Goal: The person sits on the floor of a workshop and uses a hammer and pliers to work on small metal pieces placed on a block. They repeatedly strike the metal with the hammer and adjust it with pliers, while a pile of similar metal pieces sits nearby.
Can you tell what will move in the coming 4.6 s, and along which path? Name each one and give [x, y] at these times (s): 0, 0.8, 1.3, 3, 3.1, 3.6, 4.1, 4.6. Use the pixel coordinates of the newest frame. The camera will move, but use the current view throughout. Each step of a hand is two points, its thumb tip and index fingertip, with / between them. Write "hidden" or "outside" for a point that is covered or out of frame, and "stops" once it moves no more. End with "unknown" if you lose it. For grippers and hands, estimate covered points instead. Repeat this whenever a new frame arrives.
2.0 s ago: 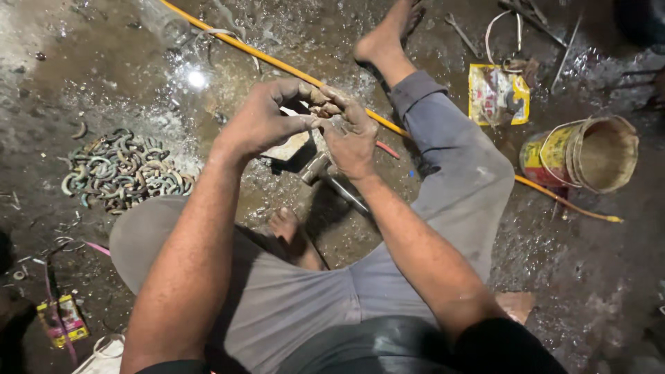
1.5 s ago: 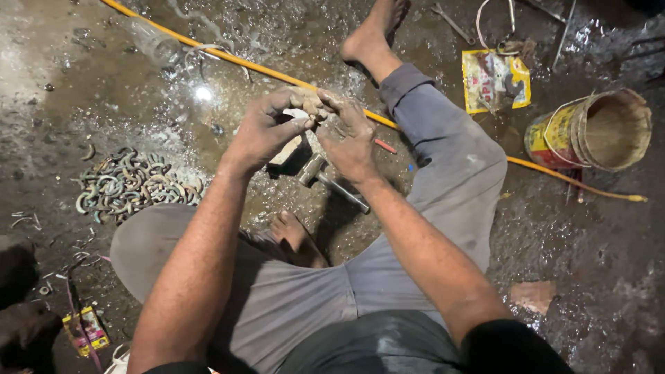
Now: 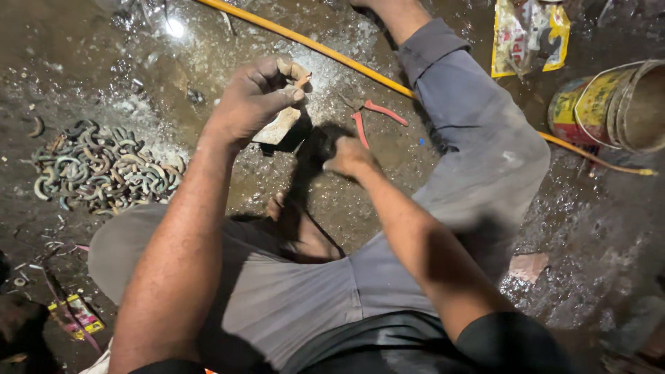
metal-handled hammer: [324, 154] [329, 115] [343, 155] hidden hidden [351, 153] stops
small curved metal piece: [302, 81] [295, 98] [293, 99] hidden hidden [283, 74] [291, 70] [280, 64]
left hand: [299, 96]/[301, 84] [283, 97]/[281, 94] [286, 101]/[286, 96] [198, 10]/[189, 9] [209, 12]/[205, 19] [278, 86]/[278, 59] [282, 77]/[281, 60] [273, 69]/[273, 58]
right hand: [332, 163]/[341, 145] [319, 129]/[332, 130] [327, 147]/[339, 150] [285, 108]/[282, 99] [280, 117]/[276, 109] [293, 78]/[297, 64] [303, 89]/[305, 67] [376, 134]/[380, 126]

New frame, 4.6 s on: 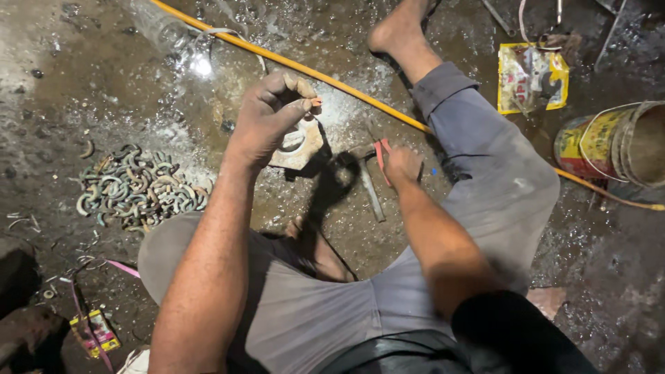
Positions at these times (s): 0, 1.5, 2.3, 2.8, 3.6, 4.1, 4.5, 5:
red-handled pliers: [382, 151] [343, 136] [312, 154] [320, 181] [318, 175] [330, 184] [334, 183] [348, 188]
small curved metal piece: [314, 103] [309, 95] [297, 81] [211, 44] hidden hidden hidden hidden
white sack with orange stripe: [135, 365] [135, 365] [135, 365] [135, 365] outside outside outside [182, 367]
left hand: [308, 107]/[308, 97] [298, 99]/[302, 87] [283, 56]/[296, 68] [232, 47]/[226, 43] [116, 345]/[113, 345] [195, 320]/[190, 315] [230, 315]/[230, 311] [164, 188]/[125, 167]
right hand: [390, 165]/[394, 157] [346, 158]/[344, 154] [311, 161]/[302, 168] [317, 199]/[316, 199] [314, 192]/[316, 190] [312, 191]/[314, 185] [320, 191]/[327, 187] [338, 194]/[345, 189]

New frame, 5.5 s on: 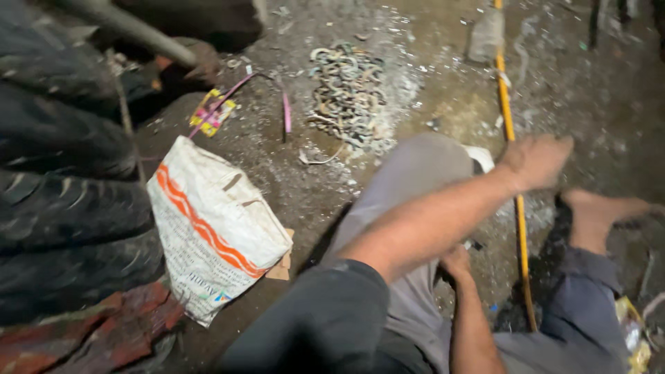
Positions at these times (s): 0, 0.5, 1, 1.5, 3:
red-handled pliers: [459, 252] [480, 261] hidden hidden [471, 216]
left hand: [552, 166]/[557, 154] [557, 150]/[559, 131] [622, 158]/[622, 134] [328, 126]/[332, 122] [517, 106]/[506, 109]
right hand: [433, 239]/[440, 243] [469, 259]/[479, 256] [459, 238]/[462, 240] [461, 245]/[475, 235] [453, 217]/[463, 222]

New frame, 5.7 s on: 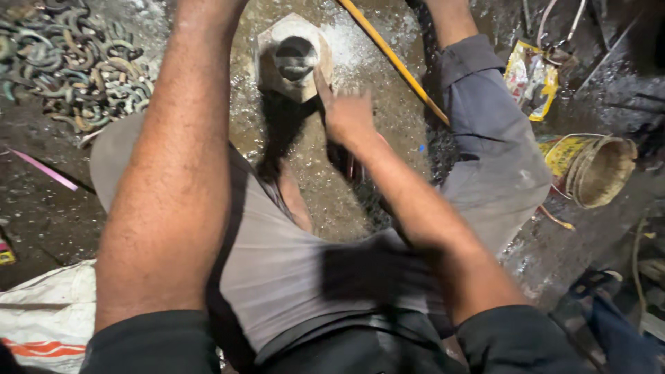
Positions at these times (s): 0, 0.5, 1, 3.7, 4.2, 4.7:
red-handled pliers: [376, 138] [376, 138] [376, 138] [376, 138] [376, 138] [392, 170]
right hand: [332, 108]/[317, 65] [319, 135]/[321, 81] [308, 116]/[300, 59] [389, 119]/[374, 85] [386, 119]/[391, 107] [374, 148]/[404, 133]

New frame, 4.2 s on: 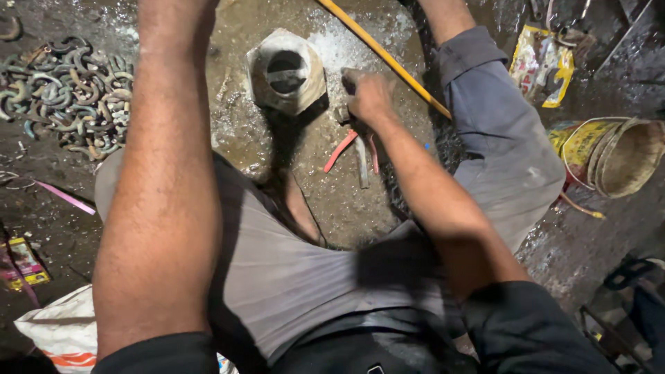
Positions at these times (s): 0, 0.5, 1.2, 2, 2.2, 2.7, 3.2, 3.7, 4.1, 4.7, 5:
metal-handled hammer: [359, 145] [359, 145] [346, 120] [325, 75] [346, 41] [368, 26] [352, 48] [317, 65] [306, 74] [310, 57] [302, 72]
red-handled pliers: [355, 137] [342, 132] [366, 95] stops
small curved metal piece: hidden hidden [284, 73] [289, 65] [288, 68] [286, 66] [281, 59] [275, 53] [271, 47] [289, 61] [286, 64]
right hand: [344, 88]/[349, 76] [343, 121]/[372, 103] [343, 133]/[358, 120] [315, 75]/[325, 83] [333, 77]/[342, 87] [348, 58]/[346, 86] [337, 71]/[341, 95] [314, 82]/[324, 94] [301, 78]/[312, 89] [307, 78]/[319, 83] [299, 87]/[313, 88]

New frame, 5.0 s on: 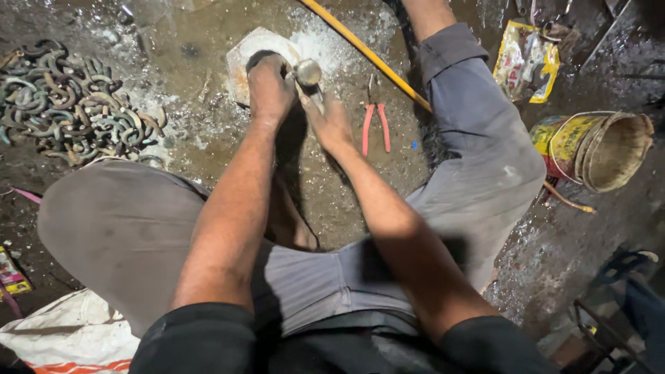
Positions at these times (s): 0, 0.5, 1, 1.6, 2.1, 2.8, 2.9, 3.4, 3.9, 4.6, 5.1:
metal-handled hammer: [312, 89] [322, 78] [325, 79] [317, 91] [331, 72] [317, 88] [327, 82] [325, 108] [329, 148] [329, 148] hidden
small curved metal piece: [291, 75] [298, 73] [298, 72] [292, 74] [297, 74] [294, 75] [298, 75] [298, 72] [302, 52] [311, 66] hidden
left hand: [287, 74]/[285, 67] [288, 74]/[287, 69] [286, 71]/[287, 66] [285, 74]/[287, 67] [289, 77]/[286, 71] [287, 76]/[287, 73] [288, 76]/[287, 73] [288, 76]/[284, 73] [293, 54]/[293, 43] [292, 49]/[290, 42] unknown
right hand: [305, 99]/[317, 98] [312, 92]/[319, 93] [311, 90]/[325, 87] [307, 98]/[321, 98] [317, 91]/[323, 86] [310, 93]/[324, 100] [314, 91]/[330, 104] [315, 118]/[330, 121] [328, 75]/[331, 65] [313, 68]/[314, 57] [306, 84]/[307, 76]

